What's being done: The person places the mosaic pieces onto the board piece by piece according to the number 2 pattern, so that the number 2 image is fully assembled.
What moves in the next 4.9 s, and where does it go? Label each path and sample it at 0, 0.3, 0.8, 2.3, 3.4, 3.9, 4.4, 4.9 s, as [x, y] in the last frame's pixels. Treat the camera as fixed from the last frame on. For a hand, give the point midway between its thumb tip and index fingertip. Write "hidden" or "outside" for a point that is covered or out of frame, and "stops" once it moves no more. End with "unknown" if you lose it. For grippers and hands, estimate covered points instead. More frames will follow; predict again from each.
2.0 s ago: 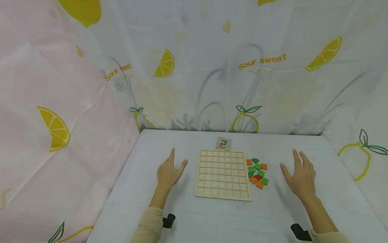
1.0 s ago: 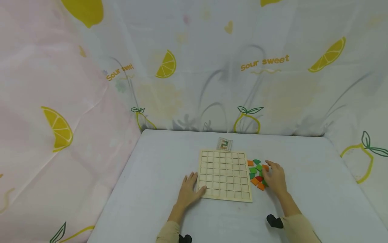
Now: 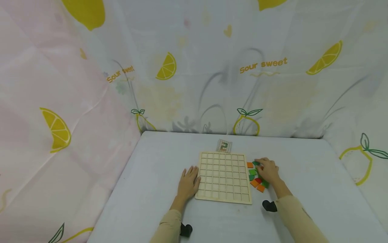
dark green quarter-circle tile: [256, 163] [256, 163] [258, 163] [234, 159] [229, 162] stops
right hand: [253, 164] [252, 164] [253, 164] [231, 160] [224, 163] [225, 167] [226, 167] [256, 169]

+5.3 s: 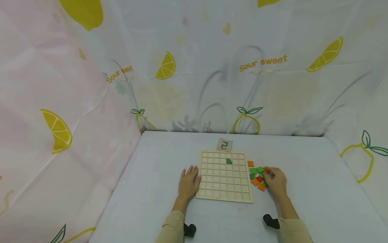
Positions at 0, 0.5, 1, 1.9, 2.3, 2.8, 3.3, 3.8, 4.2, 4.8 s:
light green square tile: [260, 169] [258, 169] [257, 168] [258, 169] [258, 168] [241, 160] [223, 162] stops
right hand: [263, 171] [262, 170] [256, 170] [259, 171] [258, 171] [240, 162] [222, 162] [219, 162] [224, 164] [262, 171]

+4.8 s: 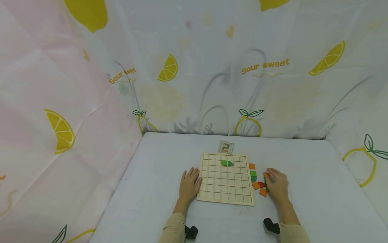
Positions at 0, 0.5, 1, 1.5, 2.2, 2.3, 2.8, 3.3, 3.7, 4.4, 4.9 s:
orange square tile: [266, 175] [266, 175] [263, 171] [264, 169] [263, 169] [263, 167] [246, 162] [230, 162] [219, 164] stops
right hand: [263, 173] [263, 177] [262, 172] [264, 171] [262, 170] [261, 169] [244, 164] [228, 164] [216, 165] stops

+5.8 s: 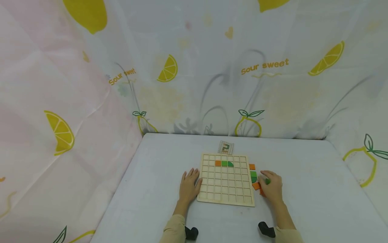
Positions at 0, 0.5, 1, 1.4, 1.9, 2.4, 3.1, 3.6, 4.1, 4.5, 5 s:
red quarter-circle tile: [262, 185] [262, 185] [262, 185] [262, 185] [261, 184] [261, 187] [264, 200] [265, 201] [267, 200] [270, 199] hidden
orange square tile: [264, 195] [264, 195] [264, 195] [264, 195] [264, 195] [264, 195] [264, 195] [264, 195] [264, 195] [264, 195] [266, 210]
light green square tile: [268, 182] [268, 184] [267, 185] [267, 185] [268, 184] [266, 184] [271, 190] [267, 195] stops
right hand: [257, 175] [263, 184] [265, 188] [266, 188] [266, 187] [266, 184] [262, 188] [259, 195] [258, 190] [261, 196] [261, 203]

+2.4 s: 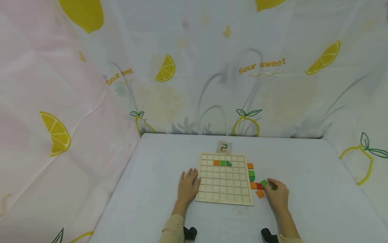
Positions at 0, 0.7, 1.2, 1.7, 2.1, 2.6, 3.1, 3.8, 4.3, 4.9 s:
red quarter-circle tile: [259, 186] [263, 199] [263, 200] [266, 199] [268, 199] hidden hidden hidden [274, 183] [274, 183]
orange square tile: [260, 194] [260, 194] [260, 194] [260, 194] [260, 194] [263, 210] [264, 195] [264, 186] [264, 182] [262, 174]
light green square tile: [264, 183] [269, 189] [265, 194] [264, 194] [265, 193] [265, 193] [267, 188] [268, 182] [268, 182] [266, 172]
light green square tile: [273, 188] hidden hidden hidden hidden [269, 191] hidden hidden [272, 183] [271, 174]
right hand: [265, 183] [261, 187] [257, 195] [257, 189] [259, 195] [259, 202] [256, 183] [263, 176] [270, 187] [264, 171]

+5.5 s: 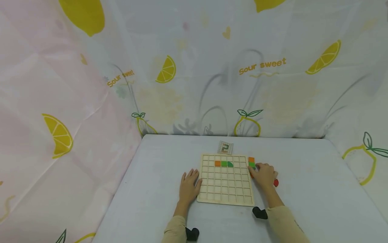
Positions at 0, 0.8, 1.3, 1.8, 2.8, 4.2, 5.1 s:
dark green quarter-circle tile: [254, 173] [254, 167] hidden hidden [254, 168] [257, 168] [259, 165]

